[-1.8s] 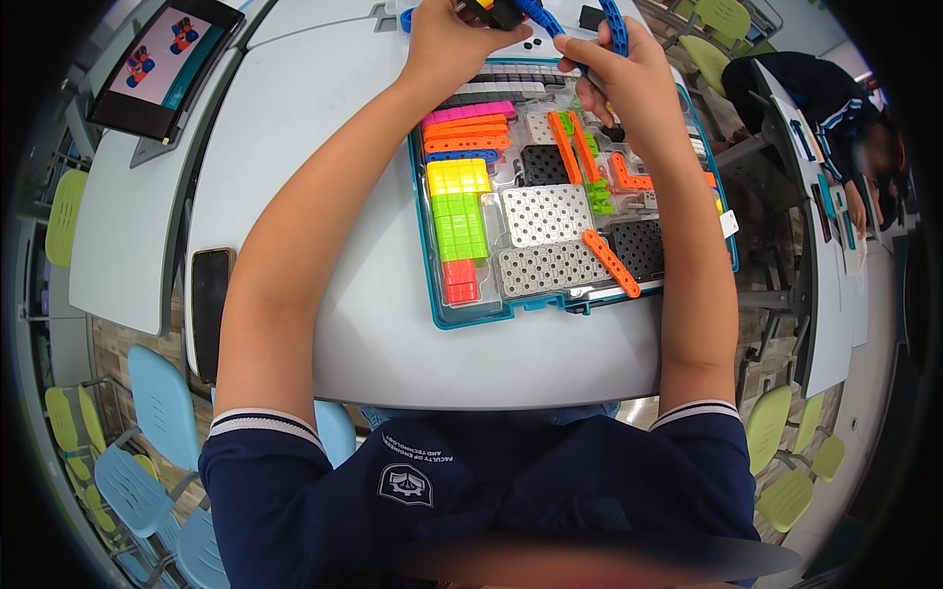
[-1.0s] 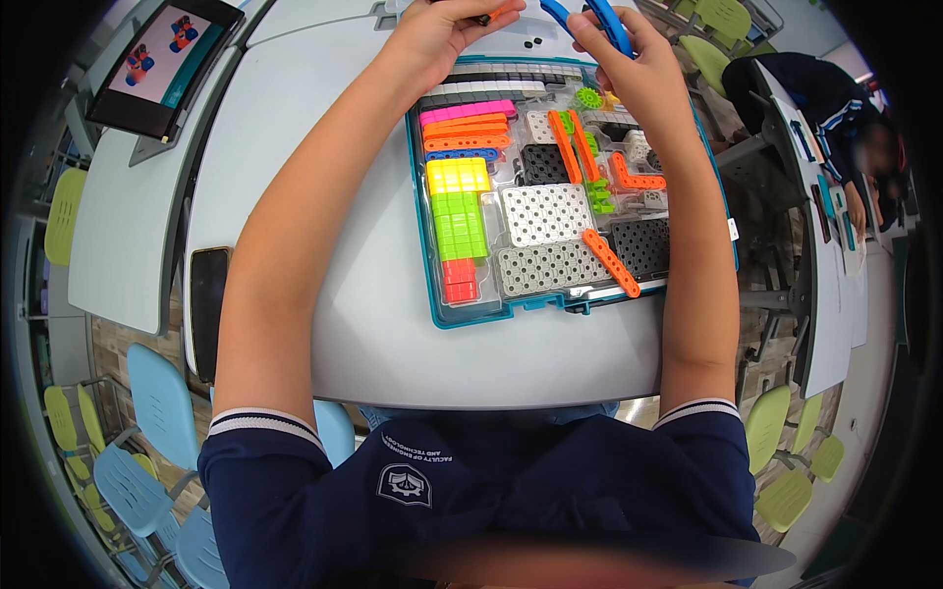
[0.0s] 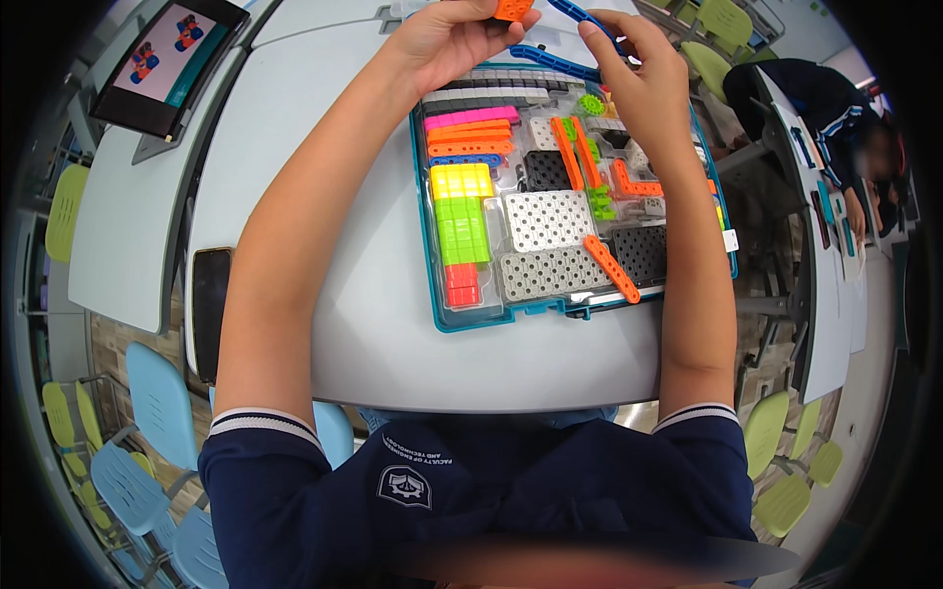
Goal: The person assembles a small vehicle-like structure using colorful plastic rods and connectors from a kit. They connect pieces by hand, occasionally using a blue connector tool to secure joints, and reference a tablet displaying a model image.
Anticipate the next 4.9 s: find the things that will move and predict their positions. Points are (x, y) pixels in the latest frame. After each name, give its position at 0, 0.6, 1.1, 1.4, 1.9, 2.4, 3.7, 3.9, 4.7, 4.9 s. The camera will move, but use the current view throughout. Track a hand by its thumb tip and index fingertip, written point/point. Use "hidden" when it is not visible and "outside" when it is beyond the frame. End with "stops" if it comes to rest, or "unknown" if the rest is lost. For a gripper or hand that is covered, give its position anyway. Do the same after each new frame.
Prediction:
black and orange vehicle assembly: (507, 9) outside outside outside outside outside (511, 6) outside outside outside
blue and gray connector pliers: (582, 56) (572, 55) (578, 55) (562, 65) (556, 68) (556, 68) (562, 73) (558, 74) (589, 59) (617, 42)
left hand: outside outside outside outside outside outside (522, 30)/(512, 4) outside (504, 9)/outside (509, 15)/outside
right hand: (582, 31)/(592, 22) (574, 29)/(577, 16) (583, 26)/(585, 16) (565, 37)/(563, 31) (559, 41)/(559, 32) (561, 45)/(557, 20) (567, 50)/(560, 28) (567, 50)/(560, 28) (598, 29)/(590, 6) (615, 16)/outside

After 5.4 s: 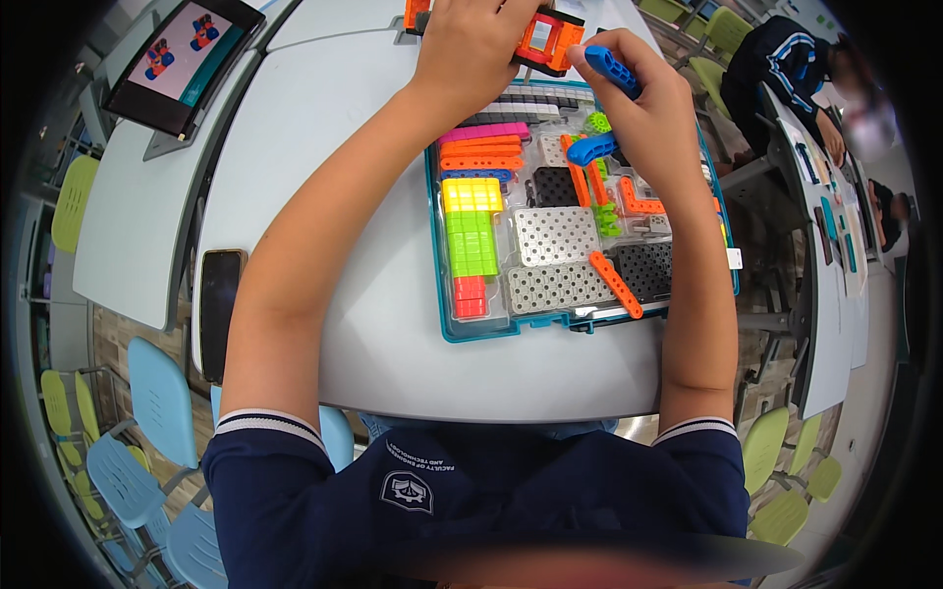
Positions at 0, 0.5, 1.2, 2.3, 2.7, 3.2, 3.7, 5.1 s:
black and orange vehicle assembly: (533, 35) (536, 49) (437, 11) (488, 31) (505, 32) (507, 34) (507, 34) (525, 48)
blue and gray connector pliers: (604, 110) (617, 109) (632, 81) (639, 105) (606, 109) (595, 107) (592, 106) (595, 122)
left hand: (516, 34)/outside (526, 29)/(536, 5) (420, 5)/outside (522, 57)/outside (534, 51)/outside (528, 48)/outside (533, 49)/outside (534, 70)/(512, 12)
right hand: (567, 57)/(583, 59) (571, 68)/(574, 82) (592, 68)/(602, 66) (609, 67)/(608, 77) (592, 75)/(589, 51) (583, 72)/(577, 52) (578, 70)/(572, 42) (597, 88)/(574, 67)

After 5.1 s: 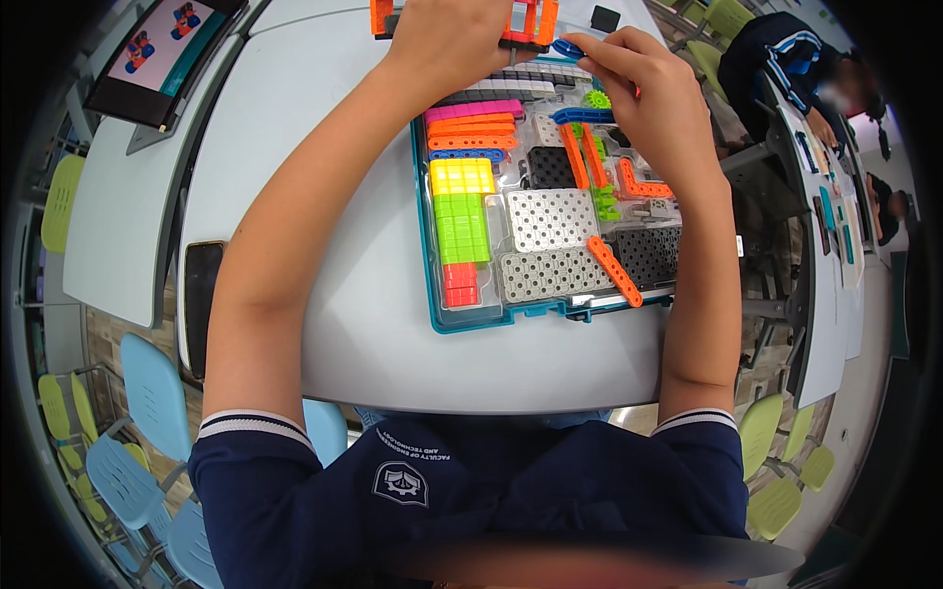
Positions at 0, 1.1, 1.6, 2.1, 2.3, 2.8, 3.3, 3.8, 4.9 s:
black and orange vehicle assembly: (519, 24) (528, 29) (536, 27) (546, 34) (547, 35) (550, 38) (550, 42) (561, 47) (573, 50)
blue and gray connector pliers: (592, 100) (588, 106) (621, 95) (625, 83) (620, 85) (604, 92) (598, 96) (620, 101) (636, 110)
left hand: (528, 47)/outside (522, 42)/outside (522, 47)/outside (523, 51)/(528, 1) (518, 54)/(525, 3) (519, 68)/(523, 6) (506, 63)/(516, 13) (518, 77)/(529, 17) (549, 78)/(553, 8)
right hand: (595, 65)/(571, 43) (600, 71)/(567, 49) (607, 60)/(591, 36) (610, 46)/(608, 22) (608, 45)/(603, 22) (600, 47)/(596, 27) (592, 52)/(593, 30) (610, 57)/(602, 36) (570, 60)/(598, 78)

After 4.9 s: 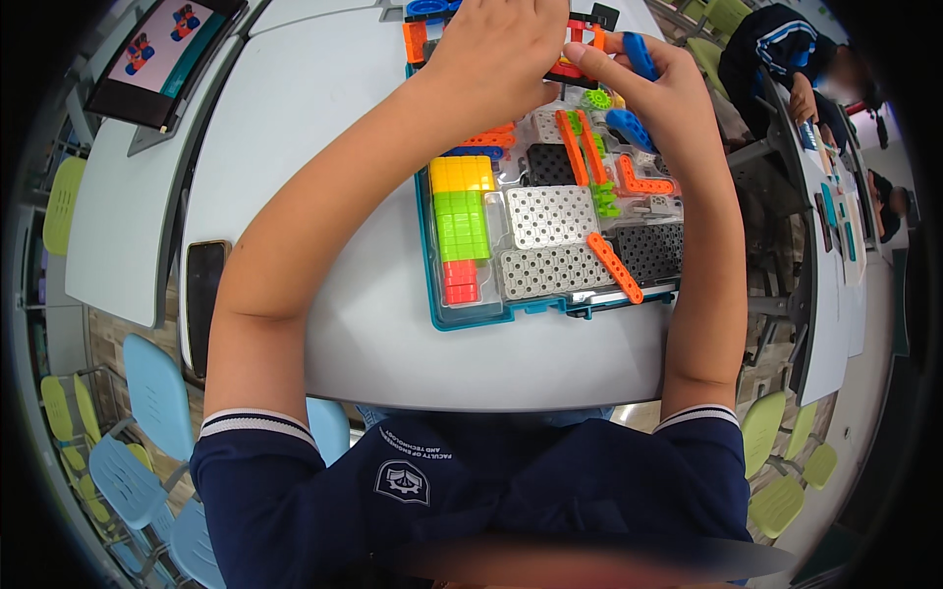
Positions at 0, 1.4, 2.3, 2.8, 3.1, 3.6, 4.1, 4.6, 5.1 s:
black and orange vehicle assembly: (572, 47) (556, 29) (573, 49) (570, 79) (597, 75) (624, 52) outside outside (540, 2)
blue and gray connector pliers: (635, 106) (652, 99) (669, 113) (711, 126) (731, 122) (705, 98) (649, 118) (608, 101) (600, 98)
left hand: (548, 75)/(551, 6) (541, 57)/outside (546, 67)/(543, 16) (618, 76)/outside (573, 82)/(549, 56) (600, 48)/(593, 65) outside outside/(577, 1) outside/(581, 2)
right hand: (568, 56)/(596, 75) (597, 48)/(605, 41) (593, 48)/(608, 59) (649, 23)/(646, 51) (673, 13)/(678, 56) (731, 15)/(704, 17) (646, 36)/(635, 23) (601, 39)/(604, 23) (600, 39)/(596, 21)

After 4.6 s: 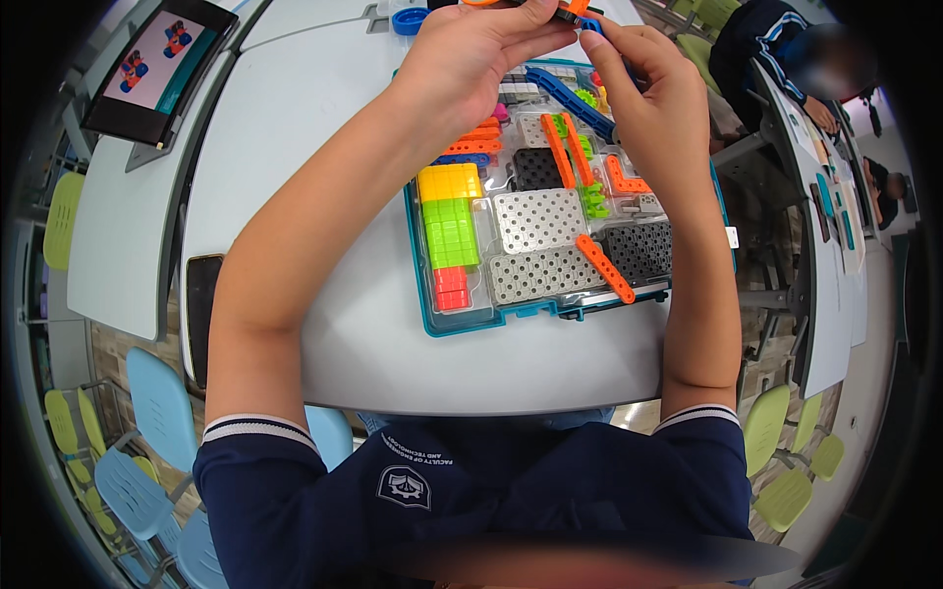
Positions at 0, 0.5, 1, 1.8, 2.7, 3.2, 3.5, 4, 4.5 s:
black and orange vehicle assembly: (538, 4) (521, 8) (506, 9) (498, 11) (462, 14) (368, 12) (500, 7) (532, 12) (532, 13)
blue and gray connector pliers: (592, 103) (584, 100) (589, 98) (592, 101) (586, 91) (605, 78) (662, 100) (690, 102) (682, 103)
left hand: outside/(559, 4) (550, 2)/(562, 5) outside/(570, 1) (557, 2)/(576, 8) outside outside outside/(562, 0) (577, 12)/(587, 19) (575, 15)/(588, 28)
right hand: (583, 41)/(585, 24) (581, 41)/(578, 23) (588, 40)/(585, 6) (590, 43)/(584, 17) (570, 46)/(569, 30) (602, 32)/(574, 41) (611, 26)/(557, 36) (624, 34)/(564, 39) (626, 52)/(596, 46)

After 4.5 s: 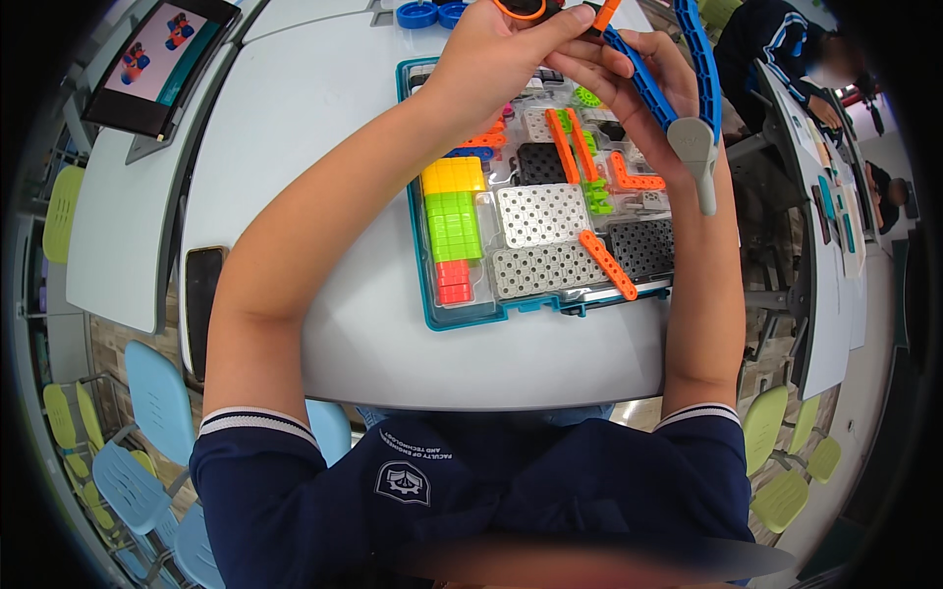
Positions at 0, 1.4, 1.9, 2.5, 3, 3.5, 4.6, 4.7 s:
black and orange vehicle assembly: (538, 7) (520, 7) (480, 11) (488, 11) (500, 14) (534, 15) (502, 28) (502, 29)
blue and gray connector pliers: (687, 100) (593, 115) (587, 102) (570, 104) (609, 95) (594, 105) (594, 97) (594, 97)
left hand: (581, 10)/(594, 23) (543, 4)/(563, 24) (515, 0)/(543, 14) (542, 16)/(552, 19) (550, 22)/(551, 19) (568, 30)/(570, 29) (560, 9)/(569, 31) (561, 9)/(570, 32)
right hand: (632, 48)/(602, 41) (589, 44)/(572, 73) (583, 46)/(581, 46) (566, 46)/(572, 38) (618, 30)/(606, 21) (590, 27)/(582, 50) (586, 50)/(591, 37) (586, 51)/(591, 37)

